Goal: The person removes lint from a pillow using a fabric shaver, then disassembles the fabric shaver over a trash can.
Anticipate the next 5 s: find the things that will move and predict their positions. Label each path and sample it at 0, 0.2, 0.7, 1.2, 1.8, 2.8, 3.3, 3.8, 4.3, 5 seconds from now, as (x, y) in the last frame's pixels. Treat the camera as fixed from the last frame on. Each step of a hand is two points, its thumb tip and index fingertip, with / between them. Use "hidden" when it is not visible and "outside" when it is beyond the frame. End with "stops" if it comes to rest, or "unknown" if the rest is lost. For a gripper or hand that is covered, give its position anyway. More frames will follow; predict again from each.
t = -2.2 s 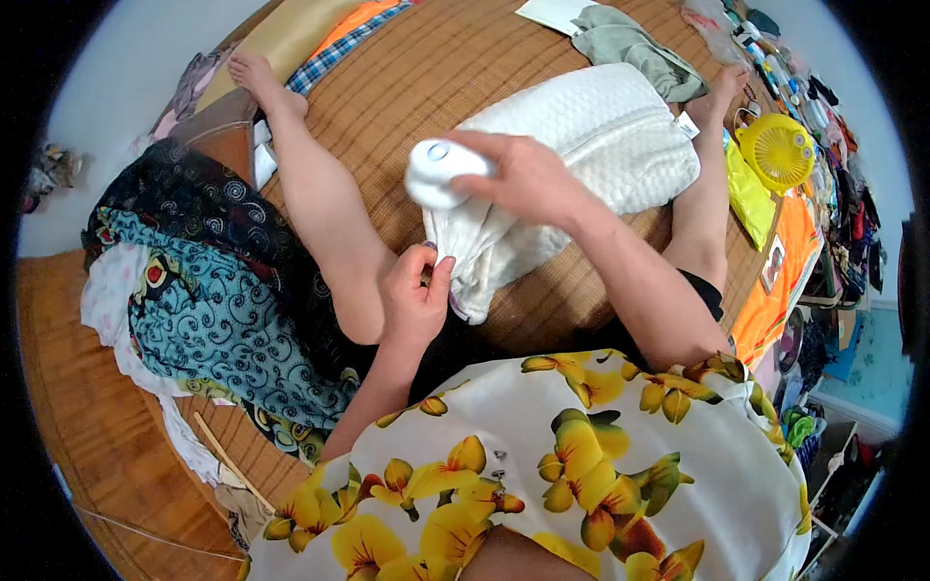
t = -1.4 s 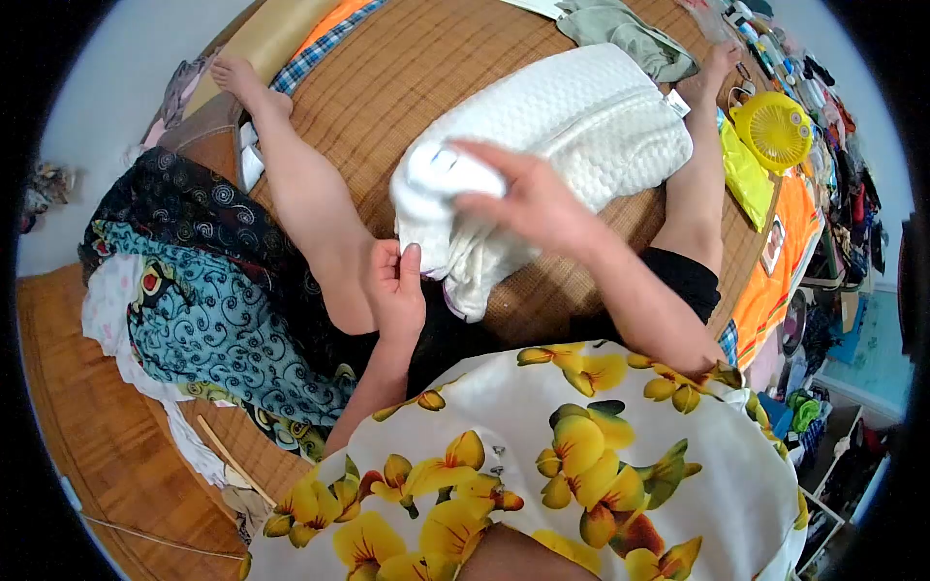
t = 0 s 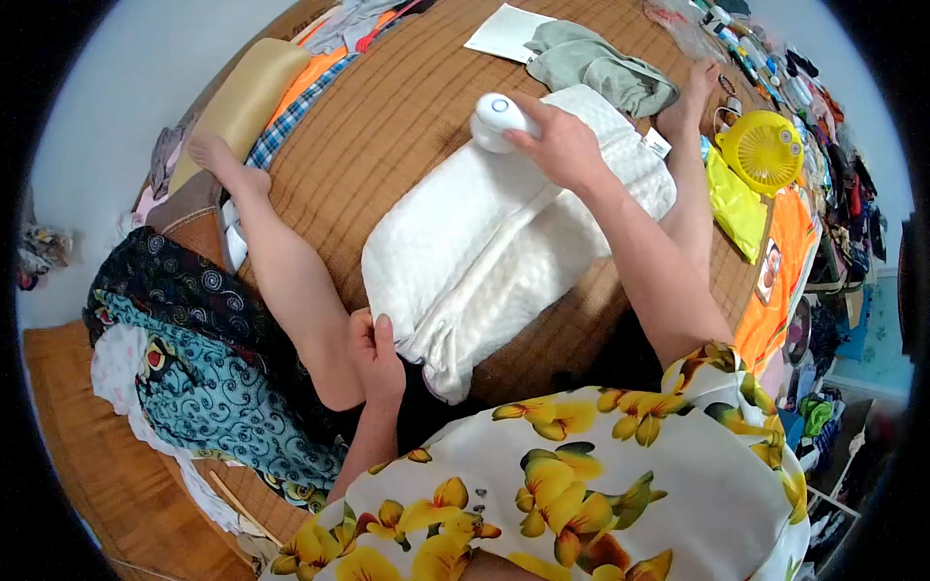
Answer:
white fabric shaver: (501, 122) (615, 85) (649, 100) (697, 202) (699, 219) (635, 126) (605, 101) (590, 96) (555, 154) (601, 173)
white textured pillow: (501, 237) (503, 226) (521, 228) (529, 224) (529, 239) (510, 267) (515, 275) (525, 279) (513, 286) (514, 282)
left hand: (382, 318)/(386, 317) (364, 311)/(368, 316) (418, 219)/(382, 200) (434, 134)/(436, 141) (503, 283)/(514, 262) (510, 349)/(523, 311) (518, 364)/(539, 330) (525, 368)/(546, 336) (523, 360)/(541, 330) (525, 356)/(541, 326)
right hand: (512, 129)/(523, 90) (615, 88)/(635, 73) (657, 101)/(668, 94) (714, 211)/(705, 202) (714, 236)/(709, 215) (633, 136)/(646, 105) (604, 118)/(617, 88) (599, 115)/(611, 75) (569, 168)/(580, 129) (610, 193)/(620, 148)

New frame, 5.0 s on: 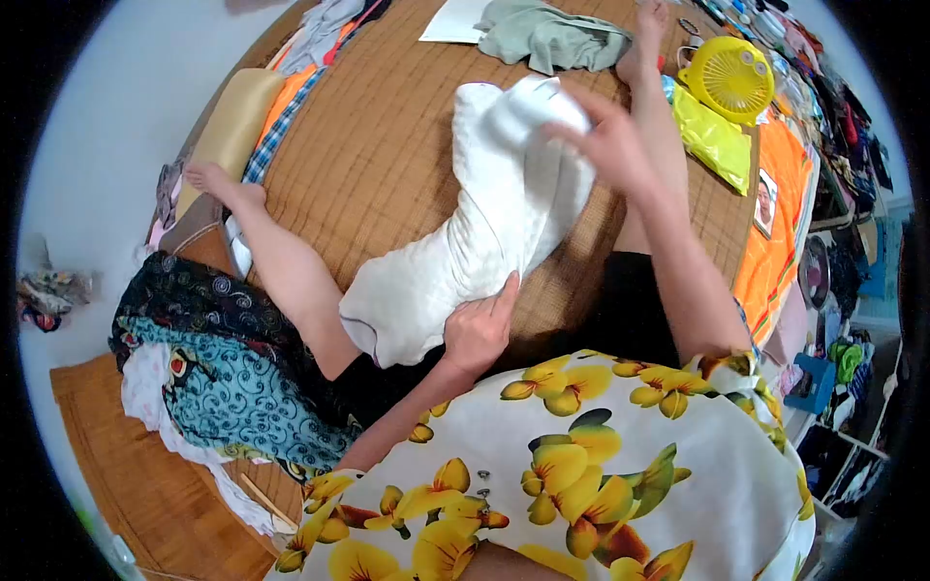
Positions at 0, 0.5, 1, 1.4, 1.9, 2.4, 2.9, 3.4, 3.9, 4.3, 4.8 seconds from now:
white fabric shaver: (538, 115) (468, 97) (547, 98) (513, 111) (536, 75) (546, 85) (541, 118) (535, 109) (573, 70) (586, 100) (620, 77)
left hand: (506, 306)/(515, 273) (507, 307)/(518, 273) (503, 307)/(512, 272) (505, 307)/(516, 270) (501, 301)/(512, 264) (509, 305)/(517, 268) (508, 291)/(516, 256) stops
right hand: (547, 130)/(553, 89) (485, 100)/(488, 58) (546, 114)/(556, 76) (529, 133)/(528, 92) (536, 81)/(536, 50) (549, 99)/(558, 56) (551, 130)/(557, 91) (545, 121)/(553, 85) (569, 92)/(576, 64) (579, 121)/(594, 90) (617, 91)/(631, 65)

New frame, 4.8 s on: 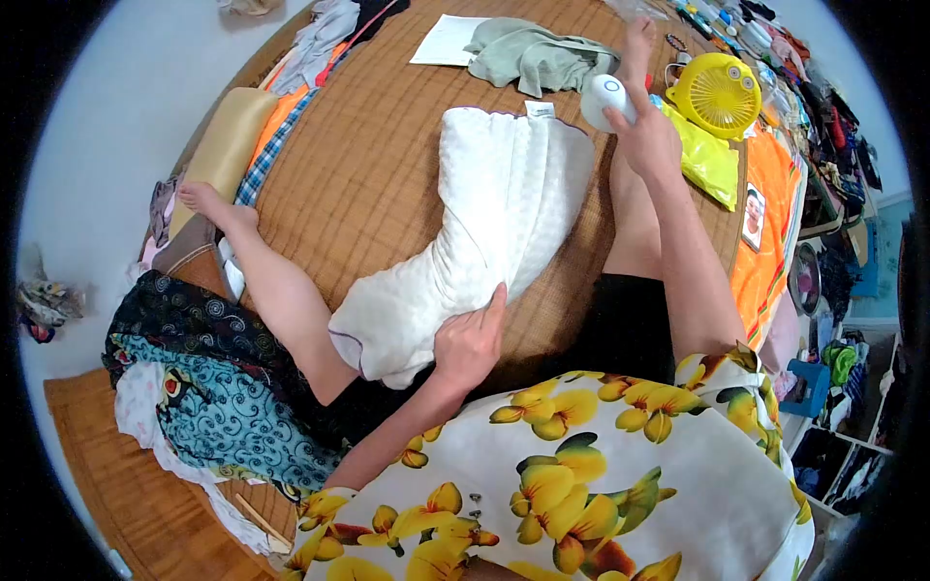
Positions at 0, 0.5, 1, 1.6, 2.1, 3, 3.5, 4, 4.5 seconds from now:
white fabric shaver: (607, 102) (543, 75) (476, 134) (542, 114) (488, 130) (577, 156) (547, 143) (541, 166) (540, 156)
white textured pillow: (472, 254) (471, 255) (469, 252) (467, 255) (455, 255) (448, 235) (419, 258) (419, 262) (406, 270)
left hand: (497, 319)/(502, 284) (498, 321)/(506, 285) (497, 316)/(502, 281) (491, 312)/(498, 278) (482, 305)/(488, 268) (336, 244)/(334, 241) (265, 319)/(288, 305) (284, 299)/(284, 284) (281, 313)/(285, 295)
right hand: (604, 116)/(618, 90) (550, 83)/(567, 59) (485, 141)/(491, 103) (530, 130)/(538, 92) (497, 139)/(503, 99) (579, 170)/(592, 146) (551, 153)/(566, 122) (544, 179)/(556, 146) (535, 169)/(549, 129)

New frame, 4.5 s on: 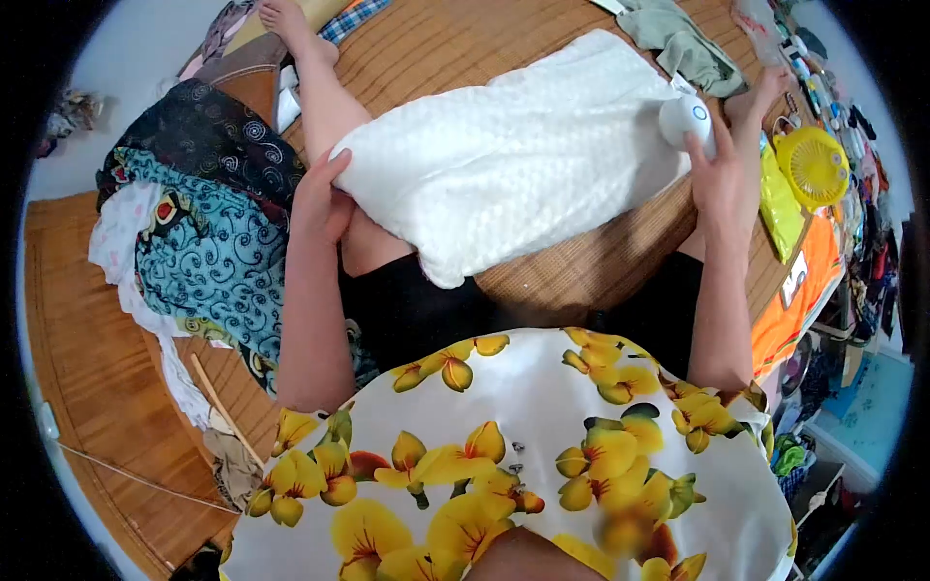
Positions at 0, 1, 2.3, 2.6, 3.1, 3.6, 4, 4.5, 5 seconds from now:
white fabric shaver: (687, 123) (470, 58) (414, 80) (393, 117) (363, 121) (317, 147) (325, 146) (334, 170) (359, 184)
white textured pillow: (511, 160) (495, 162) (498, 170) (494, 167) (496, 163) (494, 156) (496, 155) (502, 153) (494, 151)
left hand: (349, 149)/(357, 134) (322, 184)/(313, 139) (299, 192)/(300, 185) (298, 188)/(300, 173) (301, 185)/(301, 163) (305, 182)/(307, 153) (308, 181)/(309, 151) (308, 176)/(309, 149) (308, 173)/(304, 153)
right hand: (681, 131)/(703, 106) (472, 73)/(493, 40) (418, 100)/(435, 62) (397, 132)/(403, 83) (374, 142)/(377, 88) (330, 164)/(327, 109) (339, 165)/(340, 105) (353, 188)/(341, 131) (376, 202)/(361, 145)

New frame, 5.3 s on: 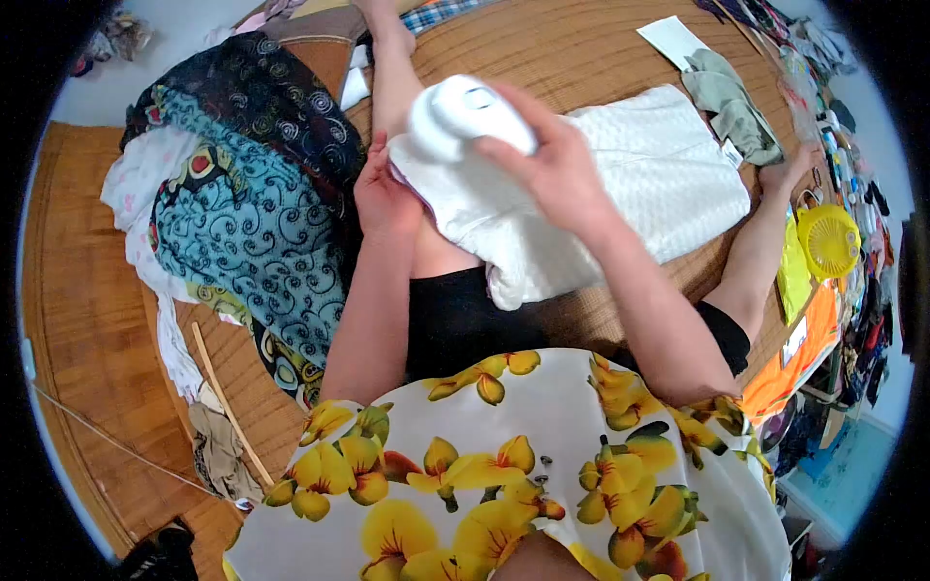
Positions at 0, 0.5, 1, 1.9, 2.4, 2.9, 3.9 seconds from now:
white fabric shaver: (468, 121) (436, 136) (463, 118) (706, 192) (767, 196) (733, 186) (767, 205)
white textured pillow: (584, 190) (583, 187) (577, 192) (611, 202) (623, 193) (622, 192) (651, 203)
left hand: (384, 152)/(384, 130) (391, 148)/(394, 123) (384, 158)/(386, 134) (468, 169)/(473, 159) (534, 255)/(509, 227) (529, 272)/(493, 226) (645, 264)/(652, 237)
right hand: (479, 148)/(489, 90) (450, 163)/(454, 100) (472, 143)/(479, 92) (706, 213)/(724, 185) (757, 206)/(775, 187) (736, 200)/(748, 181) (767, 216)/(778, 203)

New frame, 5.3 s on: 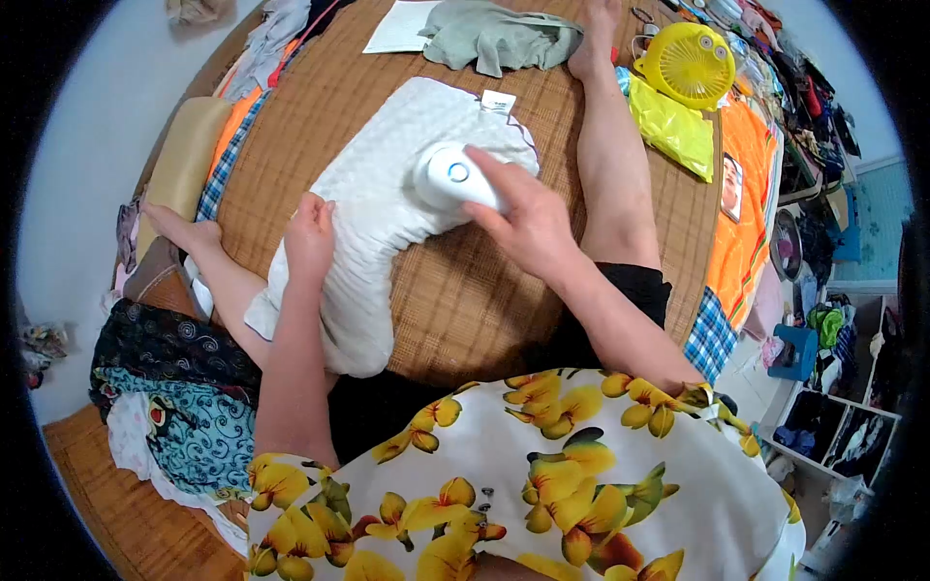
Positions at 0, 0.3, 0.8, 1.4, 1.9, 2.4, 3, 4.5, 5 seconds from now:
white fabric shaver: (458, 179) (569, 108) (492, 148) (488, 187) (528, 145) (485, 162) (519, 160) (480, 103) (518, 75)
white textured pillow: (378, 203) (378, 204) (381, 217) (382, 220) (382, 224) (380, 226) (381, 232) (333, 182) (356, 187)
left hand: (331, 203)/(321, 212) (340, 207)/(332, 217) (363, 217)/(355, 226) (369, 229)/(359, 236) (376, 239)/(366, 246) (386, 249)/(370, 249) (416, 295)/(392, 266) (247, 180)/(238, 191) (274, 185)/(266, 196)
right hand: (470, 211)/(473, 153) (568, 134)/(589, 83) (501, 169)/(515, 124) (500, 205)/(511, 160) (526, 163)/(543, 124) (493, 184)/(511, 142) (525, 177)/(545, 140) (493, 129)/(512, 84) (512, 89)/(530, 55)

